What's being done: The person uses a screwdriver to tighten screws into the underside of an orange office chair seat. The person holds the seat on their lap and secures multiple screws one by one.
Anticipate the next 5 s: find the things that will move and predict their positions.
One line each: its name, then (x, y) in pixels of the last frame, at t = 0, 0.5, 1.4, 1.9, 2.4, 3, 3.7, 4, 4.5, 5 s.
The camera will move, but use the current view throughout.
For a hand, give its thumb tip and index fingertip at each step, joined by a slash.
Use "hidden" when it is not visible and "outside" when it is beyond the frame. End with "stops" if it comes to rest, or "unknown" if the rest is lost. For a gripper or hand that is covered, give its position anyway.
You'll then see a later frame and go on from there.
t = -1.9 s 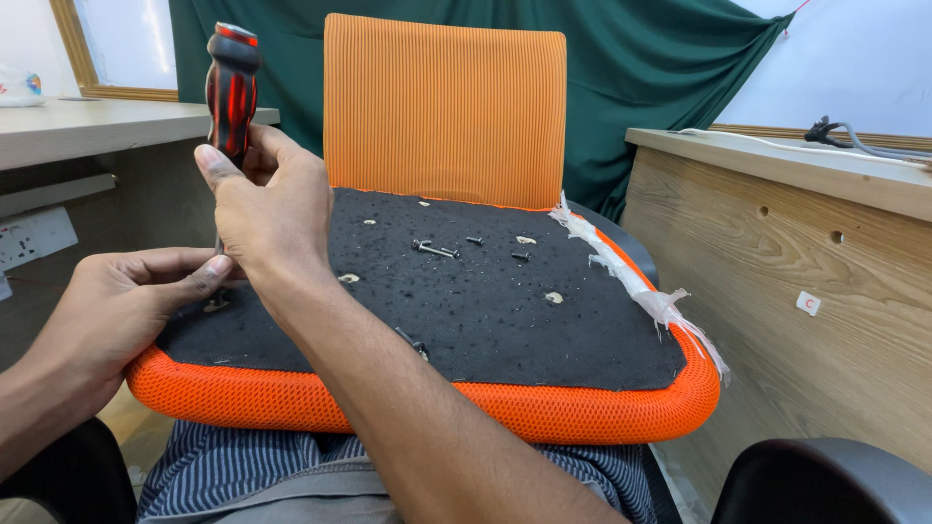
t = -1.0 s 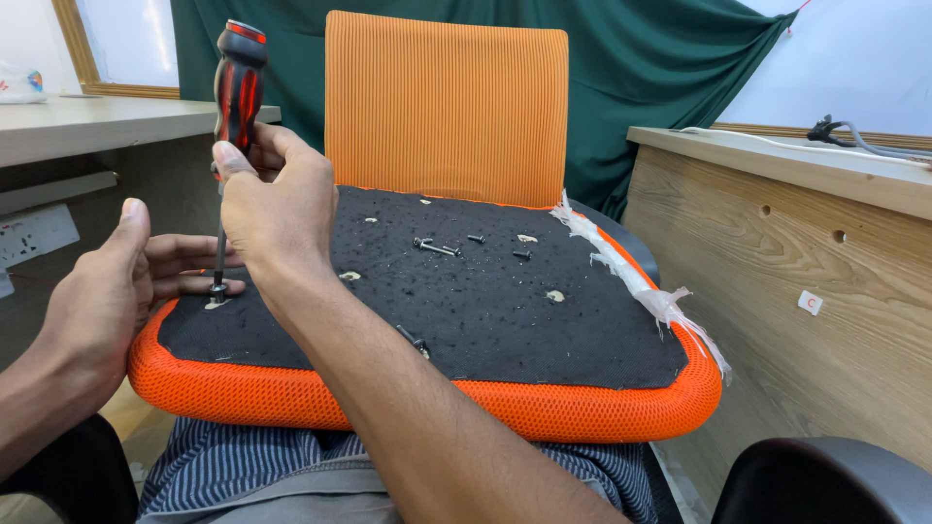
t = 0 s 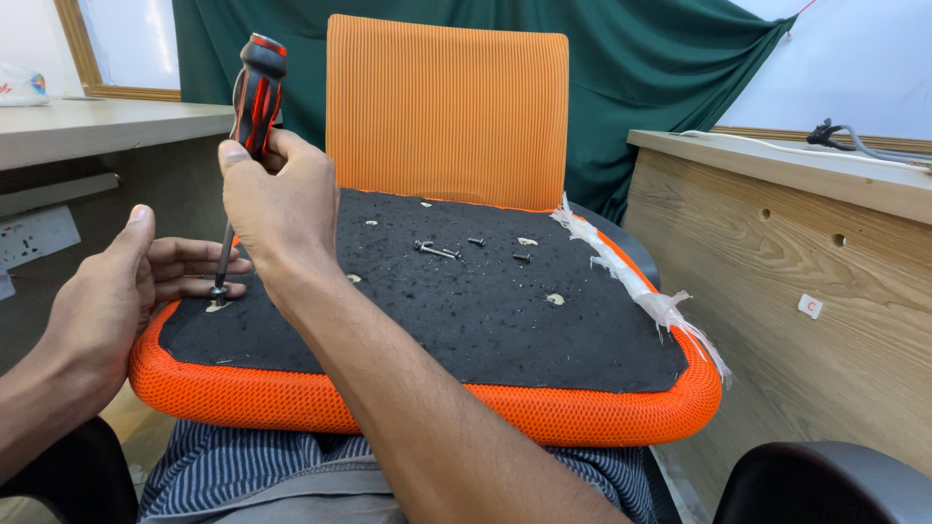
red and black screwdriver: (250, 137) (242, 135) (254, 136) (247, 134) (252, 135) (257, 136) (276, 133) (259, 131) (231, 130) (231, 128)
left hand: (134, 206)/(225, 259) (140, 208)/(224, 259) (146, 209)/(223, 260) (147, 208)/(226, 259) (143, 211)/(227, 262) (123, 206)/(226, 264) (195, 227)/(230, 265) (223, 259)/(244, 267) (221, 251)/(248, 255) (221, 251)/(242, 238)
right hand: (229, 152)/(226, 161) (216, 155)/(224, 159) (232, 161)/(235, 160) (222, 149)/(228, 151) (223, 155)/(232, 159) (236, 149)/(242, 140) (261, 154)/(254, 161) (223, 144)/(237, 164) (198, 141)/(217, 154) (221, 148)/(214, 137)

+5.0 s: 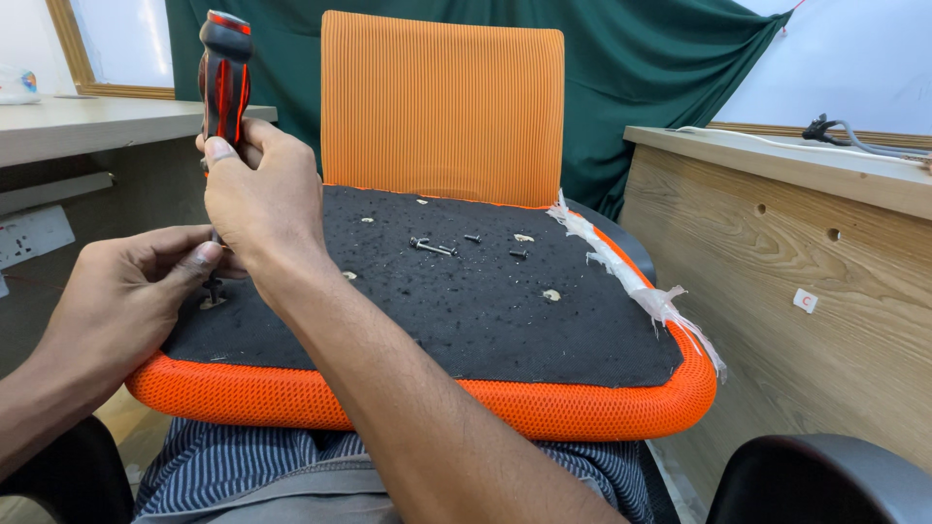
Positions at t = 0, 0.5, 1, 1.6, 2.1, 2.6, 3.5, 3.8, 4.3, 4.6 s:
red and black screwdriver: (223, 124) (226, 125) (230, 123) (241, 121) (245, 121) (224, 114) (225, 113) (234, 116) (222, 114) (219, 114)
left hand: (214, 248)/(236, 235) (214, 258)/(222, 245) (214, 238)/(228, 229) (218, 237)/(222, 223) (225, 242)/(224, 222) (215, 228)/(217, 202) (222, 227)/(233, 209) (216, 230)/(216, 213) (213, 231)/(212, 210) (215, 227)/(224, 203)
right hand: (212, 143)/(205, 132) (187, 142)/(205, 169) (195, 138)/(207, 177) (214, 133)/(219, 142) (216, 127)/(226, 130) (197, 117)/(204, 130) (205, 120)/(209, 124) (207, 121)/(215, 124) (192, 123)/(205, 133) (188, 122)/(196, 140)

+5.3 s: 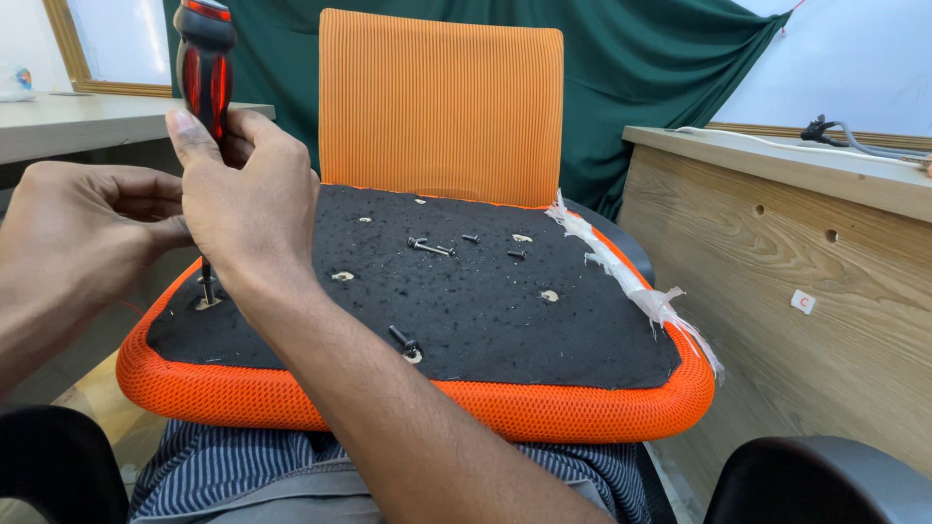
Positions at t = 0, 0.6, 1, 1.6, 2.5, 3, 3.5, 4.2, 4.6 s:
red and black screwdriver: (207, 109) (223, 113) (240, 118) (210, 103) (204, 107) stops
left hand: (205, 222)/(199, 203) (205, 240)/(193, 226) (206, 232)/(206, 213) (206, 235)/(203, 212) (209, 228)/(208, 223) (209, 232)/(207, 213) (193, 237)/(189, 221) (204, 236)/(199, 227) (196, 237)/(194, 223)
right hand: (179, 117)/(188, 133) (186, 113)/(194, 150) (199, 116)/(205, 146) (186, 107)/(192, 124) (169, 126)/(183, 133) (172, 126)/(185, 162) (163, 121)/(174, 135) (174, 135)/(188, 149) (179, 138)/(191, 149)

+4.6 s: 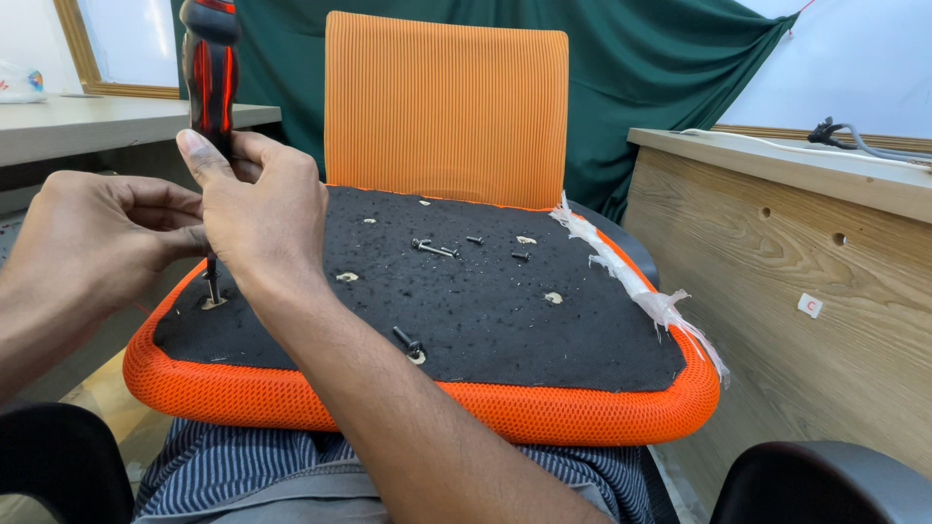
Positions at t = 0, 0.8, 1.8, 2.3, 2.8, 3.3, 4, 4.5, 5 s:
red and black screwdriver: (211, 112) (220, 110) (211, 110) (213, 110) (242, 120) (441, 112) (536, 202) (540, 210) (634, 242)
black bolt with washer: (213, 287) (209, 285) (213, 285) (213, 284) (214, 276) (256, 255) (384, 281) (376, 268) (376, 268)
left hand: (202, 236)/(200, 222) (211, 232)/(221, 217) (203, 242)/(203, 221) (198, 232)/(199, 210) (219, 301)/(223, 278) (265, 278)/(258, 267) (373, 304)/(363, 270) (279, 289)/(278, 261) (249, 263)/(225, 301)
right hand: (186, 138)/(198, 148) (193, 132)/(204, 143) (189, 132)/(201, 140) (194, 135)/(200, 150) (218, 140)/(218, 164) (407, 124)/(411, 131) (505, 192)/(518, 189) (522, 219)/(546, 218) (635, 266)/(651, 255)

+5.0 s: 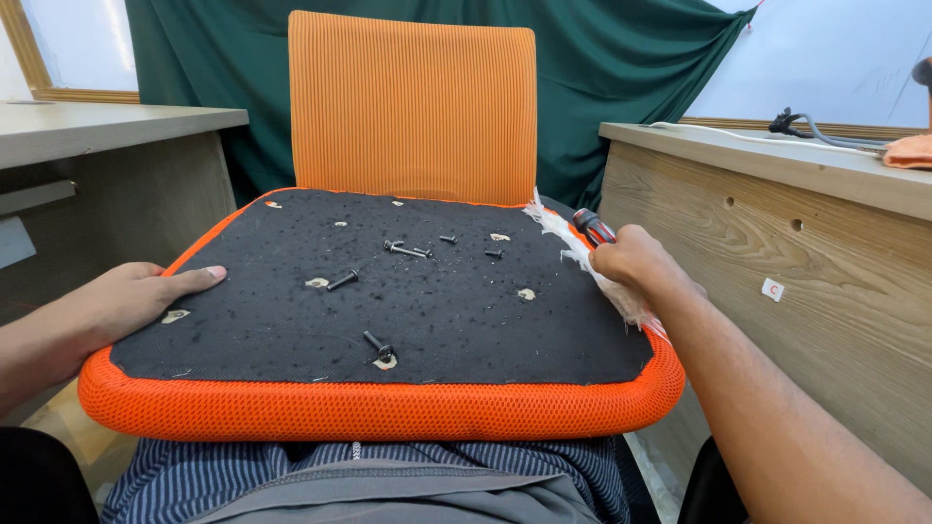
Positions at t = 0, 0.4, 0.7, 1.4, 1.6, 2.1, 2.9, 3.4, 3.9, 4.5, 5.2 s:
red and black screwdriver: (601, 237) (610, 242) (631, 252) (590, 233) (591, 237) (586, 212) (523, 219) (614, 194) (614, 212) (643, 214) (622, 216)
orange chair seat with black underside: (395, 301) (388, 293) (387, 314) (391, 322) (385, 329) (411, 316) stops
black bolt with washer: (342, 279) (342, 279) (342, 279) (342, 279) (342, 279) (342, 279) (336, 265) (464, 238) (534, 275) (541, 282) (537, 288)
left hand: (214, 276)/(190, 316) (196, 266)/(182, 305) (177, 287)/(156, 337) (228, 239)/(209, 281) (205, 249)/(176, 297) (268, 241)/(247, 258) (338, 282)/(345, 273) (464, 249)/(448, 254) (530, 300)/(535, 286) (543, 310)/(541, 300) (533, 298)/(539, 283)
right hand: (603, 261)/(618, 250) (615, 265)/(627, 256) (642, 275)/(659, 265) (582, 258)/(602, 254) (585, 262)/(604, 261) (566, 215)/(585, 225) (482, 222)/(492, 213) (581, 182)/(574, 217) (567, 246)/(585, 233) (596, 243)/(613, 230) (588, 246)/(601, 234)

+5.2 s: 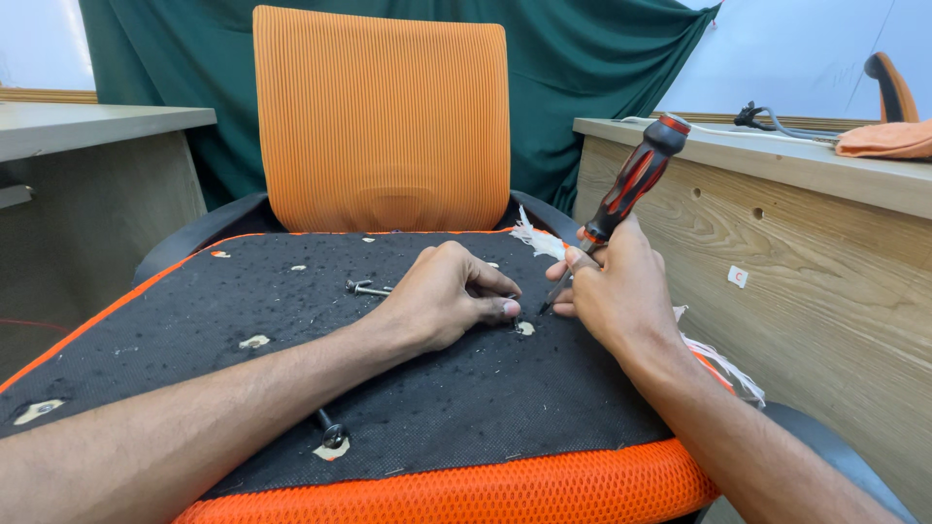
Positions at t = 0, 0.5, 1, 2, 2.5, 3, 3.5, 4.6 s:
red and black screwdriver: (609, 215) (613, 217) (618, 208) (638, 197) (644, 189) (643, 187) (646, 178) (572, 178)
left hand: (512, 312)/(519, 292) (525, 316)/(527, 297) (529, 321)/(536, 297) (534, 309)/(530, 300) (534, 313)/(524, 288) (535, 311)/(528, 305) (535, 314)/(516, 271) (528, 316)/(526, 296)
right hand: (571, 250)/(586, 236) (574, 250)/(587, 238) (574, 238)/(590, 229) (590, 224)/(608, 217) (594, 213)/(616, 206) (591, 214)/(614, 207) (593, 204)/(621, 193) (536, 219)/(562, 211)

